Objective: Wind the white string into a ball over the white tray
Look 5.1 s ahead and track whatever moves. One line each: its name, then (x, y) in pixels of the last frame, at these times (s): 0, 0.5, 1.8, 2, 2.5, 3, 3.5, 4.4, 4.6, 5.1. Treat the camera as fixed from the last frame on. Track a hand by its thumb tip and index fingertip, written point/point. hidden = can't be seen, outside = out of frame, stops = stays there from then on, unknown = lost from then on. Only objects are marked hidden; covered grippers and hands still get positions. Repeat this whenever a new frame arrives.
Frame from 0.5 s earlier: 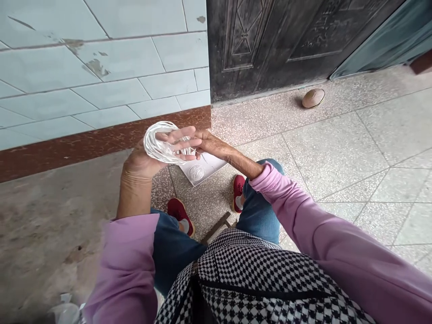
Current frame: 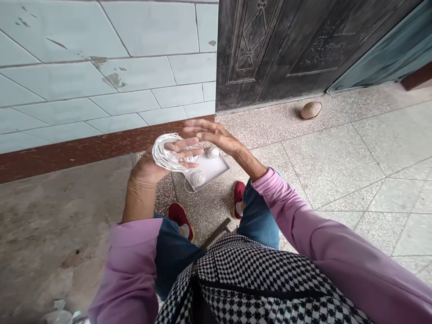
white string bundle: (171, 152) (178, 147) (187, 138) (189, 138) (187, 143) (190, 140) (188, 148) (176, 140) stops
left hand: (162, 152)/(173, 153) (158, 143)/(168, 153) (190, 150)/(187, 150) (191, 147)/(189, 151) (184, 147)/(181, 149) (191, 149)/(190, 153) unknown
right hand: (187, 133)/(195, 143) (183, 147)/(190, 147) (189, 133)/(181, 123) (188, 132)/(182, 125) (177, 145)/(187, 138) (189, 136)/(181, 128) (200, 148)/(194, 145) (180, 147)/(183, 141) stops

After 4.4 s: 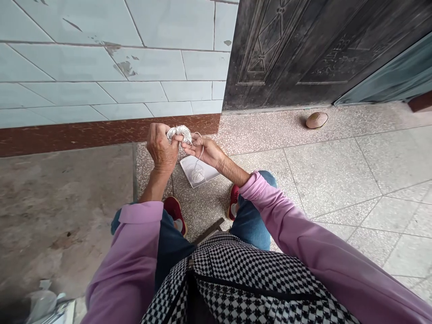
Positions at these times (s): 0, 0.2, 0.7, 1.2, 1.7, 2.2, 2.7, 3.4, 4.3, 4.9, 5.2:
white string bundle: (180, 134) (180, 134) (181, 135) (189, 137) (183, 138) (189, 138) (187, 135) (169, 134) (193, 149) (201, 135) (194, 141)
left hand: (179, 135)/(169, 136) (175, 139)/(169, 135) (175, 141)/(172, 136) (181, 144)/(177, 140) (181, 143)/(175, 140) (189, 149)/(186, 145) (180, 142)/(180, 140) (172, 134)/(169, 134) (196, 151)/(193, 152) (189, 141)/(181, 128) (200, 149)/(192, 131)
right hand: (183, 142)/(187, 137) (185, 141)/(186, 137) (184, 139)/(187, 136) (174, 135)/(190, 140) (172, 138)/(188, 140) (179, 135)/(190, 138) (182, 139)/(188, 137) (204, 132)/(205, 129) (183, 152)/(187, 145) (192, 131)/(196, 132) (183, 135)/(191, 137)

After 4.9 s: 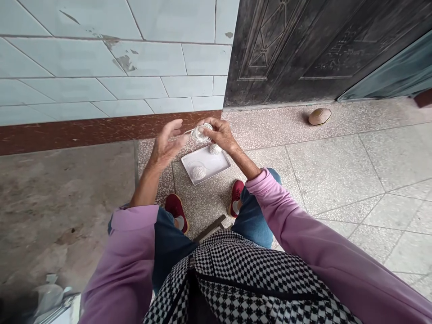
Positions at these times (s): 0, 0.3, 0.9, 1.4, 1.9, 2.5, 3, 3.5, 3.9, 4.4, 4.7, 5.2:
white string bundle: (203, 132) (195, 138) (192, 136) (185, 134) (178, 133) (192, 143) (194, 145) (189, 136) (199, 134) (197, 140) (200, 142) (192, 140)
left hand: (190, 138)/(182, 124) (201, 146)/(193, 128) (192, 138)/(185, 133) (190, 135)/(180, 136) (181, 134)/(170, 134) (196, 147)/(187, 146) (194, 149)/(188, 146) (193, 139)/(181, 136) (201, 139)/(193, 130) (201, 143)/(193, 136) (203, 148)/(195, 142) (198, 145)/(191, 139)
right hand: (193, 128)/(197, 129) (184, 132)/(192, 134) (184, 133)/(190, 133) (189, 126)/(190, 125) (180, 144)/(187, 152) (182, 131)/(200, 140) (183, 137)/(199, 145) (180, 142)/(188, 141) (191, 134)/(201, 137) (200, 144)/(205, 151) (199, 136)/(209, 146) (186, 154)/(199, 155)

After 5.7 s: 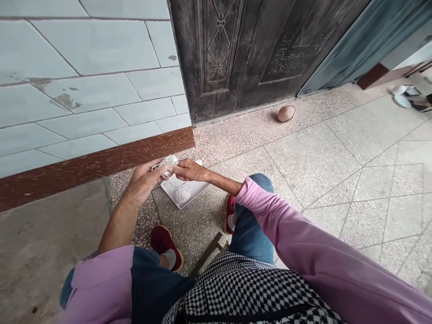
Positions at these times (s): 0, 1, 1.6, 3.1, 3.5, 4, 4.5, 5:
white string bundle: (167, 164) (167, 181) (163, 165) (173, 175) (159, 163) (162, 169) (181, 166) (178, 167)
left hand: (173, 166)/(168, 164) (172, 187)/(168, 183) (166, 172)/(160, 169) (175, 177)/(172, 175) (159, 170)/(153, 168) (162, 176)/(157, 170) (177, 172)/(176, 165) (176, 169)/(173, 164)
right hand: (158, 169)/(177, 178) (161, 172)/(177, 172) (161, 168)/(175, 174) (177, 171)/(183, 173) (168, 173)/(174, 179) (161, 165)/(175, 170) (177, 151)/(185, 157) (178, 162)/(184, 167)

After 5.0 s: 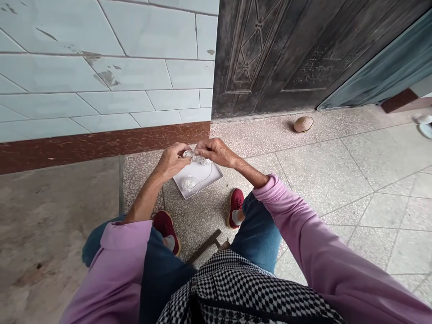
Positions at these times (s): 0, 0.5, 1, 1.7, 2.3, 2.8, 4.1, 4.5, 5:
white string bundle: (194, 157) (185, 143) (194, 144) (183, 140) (197, 148) (176, 140) (193, 150) (183, 144) (194, 148)
left hand: (191, 158)/(189, 153) (188, 146)/(180, 145) (200, 152)/(198, 147) (188, 144)/(182, 142) (199, 155)/(195, 149) (182, 140)/(173, 140) (197, 154)/(193, 151) (190, 147)/(182, 142) (198, 152)/(195, 147)
right hand: (195, 152)/(200, 158) (187, 151)/(186, 152) (181, 137)/(196, 150) (182, 139)/(196, 152) (192, 136)/(203, 147) (187, 160)/(193, 168) (184, 135)/(200, 149) (182, 163)/(192, 171) (195, 134)/(207, 140)

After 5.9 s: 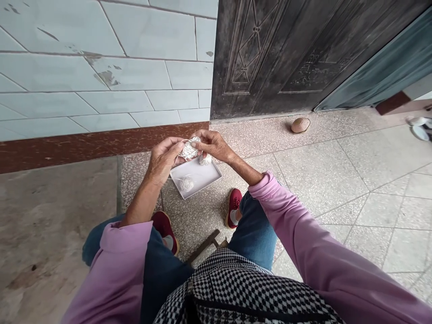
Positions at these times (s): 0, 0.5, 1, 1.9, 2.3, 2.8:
white string bundle: (190, 148) (188, 151) (190, 146) (164, 136) (182, 153) (183, 144)
left hand: (187, 141)/(182, 144) (184, 147)/(178, 145) (184, 141)/(184, 144) (166, 136)/(161, 137) (188, 155)/(182, 151) (184, 150)/(172, 142)
right hand: (179, 144)/(189, 141) (177, 146)/(190, 143) (179, 135)/(194, 139) (179, 150)/(189, 157) (182, 149)/(197, 153) (175, 148)/(189, 157)

